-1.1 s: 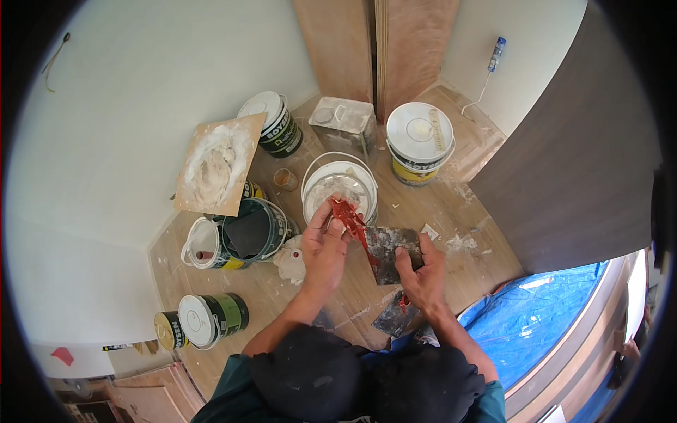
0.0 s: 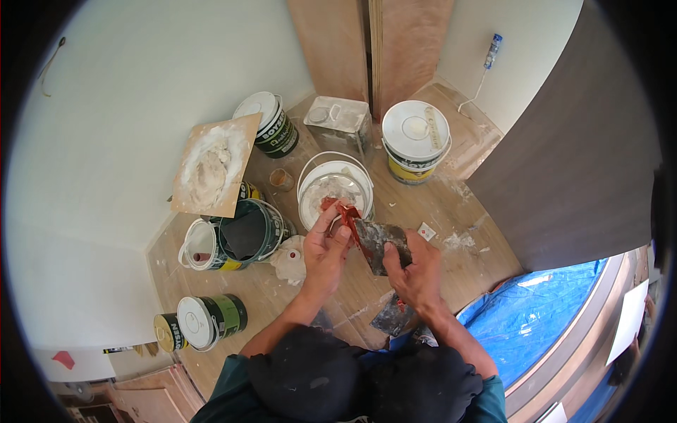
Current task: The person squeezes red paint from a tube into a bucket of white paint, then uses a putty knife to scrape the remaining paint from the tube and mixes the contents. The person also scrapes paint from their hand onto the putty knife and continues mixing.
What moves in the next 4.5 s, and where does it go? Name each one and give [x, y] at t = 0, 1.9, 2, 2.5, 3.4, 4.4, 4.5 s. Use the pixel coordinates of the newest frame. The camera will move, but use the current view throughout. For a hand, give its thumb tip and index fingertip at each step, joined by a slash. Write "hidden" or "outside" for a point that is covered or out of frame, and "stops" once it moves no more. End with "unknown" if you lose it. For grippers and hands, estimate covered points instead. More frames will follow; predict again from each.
metal putty blade: [381, 245] [424, 249] [427, 248] [447, 245] [433, 180] [431, 198] [431, 198]
cut red paint tube piece: [348, 218] [337, 165] [365, 148] [410, 131] stops
left hand: [345, 227]/[343, 201] [343, 155]/[353, 155] [368, 136]/[377, 135] [405, 98]/[410, 100] [409, 231]/[400, 122] [335, 152]/[395, 126] [333, 154]/[396, 123]
right hand: [389, 247]/[392, 234] [438, 245]/[437, 230] [440, 244]/[438, 229] [463, 243]/[464, 232] [447, 189]/[447, 184] [447, 207]/[451, 194] [447, 206]/[451, 193]

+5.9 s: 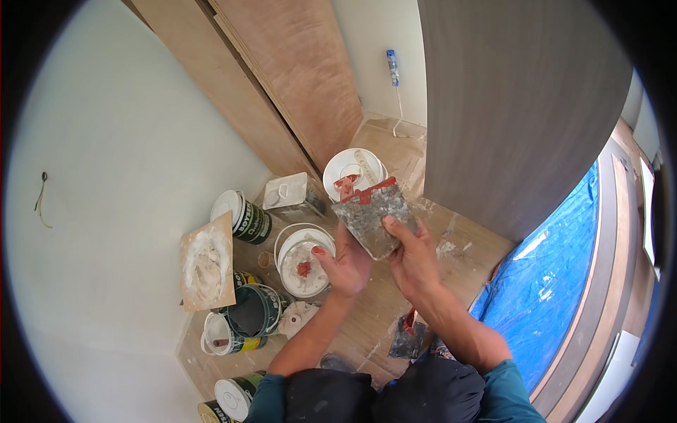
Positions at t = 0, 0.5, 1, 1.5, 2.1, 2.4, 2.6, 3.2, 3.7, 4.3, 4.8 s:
metal putty blade: [376, 218] [410, 223] [397, 230] [491, 252] [460, 287] [453, 291] [442, 293] [415, 301] [414, 301] [414, 306] [419, 300]
cut red paint tube piece: [409, 319] [409, 319] [409, 319] [409, 319] [413, 312] [412, 312] [385, 306] [378, 307] [385, 292] [386, 282] [375, 281]
left hand: [303, 246]/[349, 195] [296, 221]/[371, 194] [364, 241]/[368, 189] [386, 335]/[384, 321] [415, 327]/[405, 315] [414, 323]/[408, 308] [393, 318]/[391, 304] [380, 321]/[381, 303] [387, 300]/[389, 284] [381, 286]/[392, 279] [372, 285]/[380, 269]
right hand: [391, 217]/[392, 207] [415, 210]/[409, 188] [407, 220]/[407, 197] [501, 249]/[497, 237] [465, 288]/[473, 265] [457, 289]/[461, 269] [444, 289]/[445, 274] [421, 302]/[421, 288] [413, 305]/[415, 290] [417, 298]/[417, 282] [422, 296]/[424, 281]

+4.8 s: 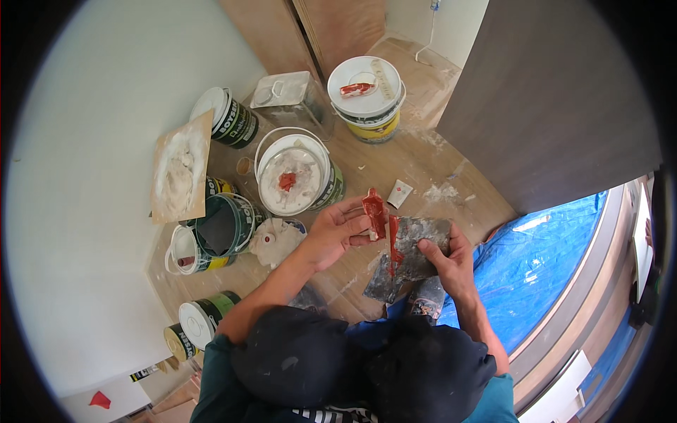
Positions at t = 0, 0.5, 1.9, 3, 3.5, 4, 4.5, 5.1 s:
metal putty blade: [417, 246] [417, 244] [384, 217] [404, 238] [395, 239] [418, 228] [424, 223] [441, 222]
cut red paint tube piece: [374, 214] [378, 212] [369, 199] [386, 217] [376, 216] [335, 128] [292, 90] [288, 90]
left hand: [367, 217]/[377, 199] [377, 224]/[378, 200] [370, 214]/[370, 186] [376, 218]/[381, 199] [363, 205]/[376, 202] [318, 118]/[330, 116] [287, 75]/[292, 75] [371, 285]/[371, 271]
right hand: [422, 242]/[426, 226] [418, 242]/[426, 230] [398, 240]/[386, 213] [411, 228]/[406, 221] [399, 232]/[397, 222] [431, 226]/[433, 211] [436, 222]/[440, 206] [451, 227]/[456, 217]

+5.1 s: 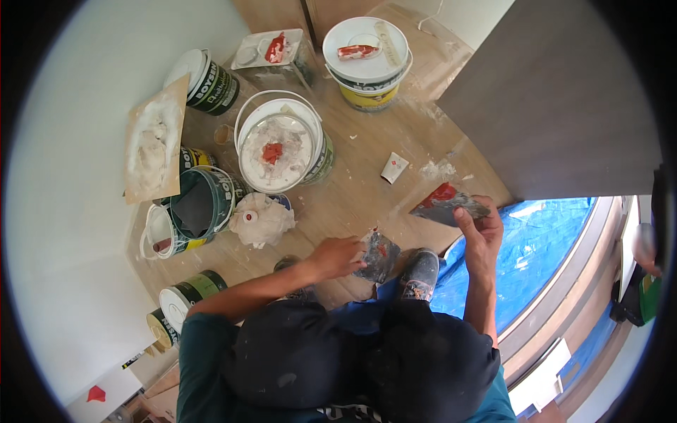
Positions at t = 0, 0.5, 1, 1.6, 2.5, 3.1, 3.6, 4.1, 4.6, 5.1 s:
metal putty blade: [446, 206] [448, 210] [448, 207] [366, 130] [278, 204] [299, 140] [320, 140] [328, 146] [275, 180] [275, 148]
metal putty blade with red spots: [378, 257] [385, 264] [380, 268] [210, 170] [203, 214] [187, 244] [228, 209] [234, 173] [184, 214] [193, 200]
left hand: [363, 265]/[363, 249] [377, 264]/[395, 243] [387, 261]/[398, 242] [265, 180]/[269, 158] [219, 185]/[249, 181] [214, 224]/[230, 211] [254, 199]/[261, 190] [267, 175]/[276, 160] [214, 192]/[223, 183] [225, 191]/[225, 178]
right hand: [457, 213]/[463, 202] [455, 217]/[460, 210] [457, 212]/[464, 206] [378, 149]/[353, 123] [325, 209]/[273, 204] [292, 132]/[288, 103] [312, 131]/[313, 131] [315, 145]/[302, 149] [314, 193]/[270, 188] [302, 147]/[280, 146]

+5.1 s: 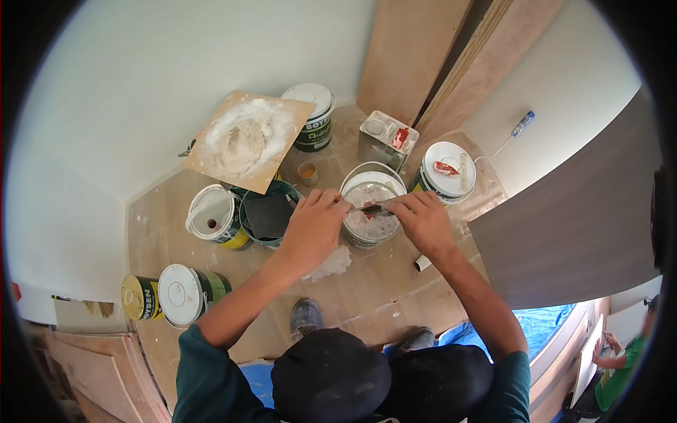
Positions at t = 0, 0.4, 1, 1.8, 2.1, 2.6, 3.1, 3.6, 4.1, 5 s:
metal putty blade: [385, 207] [409, 213] [396, 308] [394, 309] [413, 289] [469, 236] [387, 217] [417, 203] [385, 217] [424, 193]
metal putty blade with red spots: [359, 209] [365, 199] [363, 291] [362, 286] [376, 276] [382, 219] [373, 161] [360, 172] [375, 154] [375, 172]
left hand: [339, 217]/[344, 207] [342, 204]/[348, 197] [354, 291]/[352, 293] [353, 285]/[355, 286] [369, 279]/[373, 271] [366, 223]/[374, 212] [347, 226]/[377, 181] [354, 191]/[377, 174] [289, 185]/[365, 150] [347, 180]/[358, 153]
right hand: [403, 216]/[392, 208] [427, 220]/[426, 213] [406, 319]/[401, 309] [399, 320]/[394, 310] [420, 300]/[416, 287] [472, 244]/[477, 228] [398, 206]/[405, 178] [426, 196]/[434, 173] [397, 225]/[399, 205] [434, 192]/[452, 165]

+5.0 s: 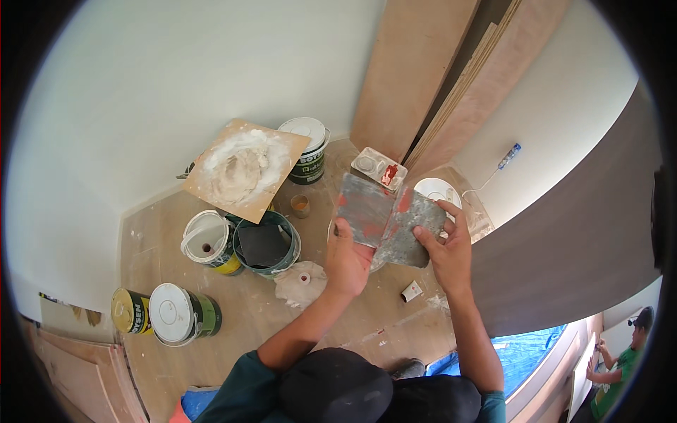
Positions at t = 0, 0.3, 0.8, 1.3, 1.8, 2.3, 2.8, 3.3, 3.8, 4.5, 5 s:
metal putty blade: [409, 229] [414, 215] [396, 231] [391, 239] [402, 237] [453, 232] [424, 199] [410, 191] [411, 193] [397, 185] [404, 194]
metal putty blade with red spots: [364, 209] [397, 263] [364, 243] [320, 270] [352, 239] [322, 215] [361, 196] [364, 196] [369, 187] [367, 197] [364, 198]
left hand: [338, 217]/[349, 191] [381, 244]/[390, 219] [331, 216]/[358, 222] [316, 235]/[320, 241] [352, 242]/[353, 239] [320, 180]/[321, 184] [377, 170]/[373, 167] [379, 169]/[383, 158] [382, 177]/[393, 170] [386, 187]/[386, 173] [385, 189]/[393, 176]
right hand: [419, 228]/[437, 203] [423, 216]/[444, 191] [411, 262]/[396, 238] [403, 259]/[387, 244] [411, 248]/[402, 239] [456, 230]/[461, 221] [428, 189]/[427, 185] [413, 184]/[414, 181] [415, 186]/[418, 180] [401, 189]/[400, 184] [407, 194]/[407, 190]

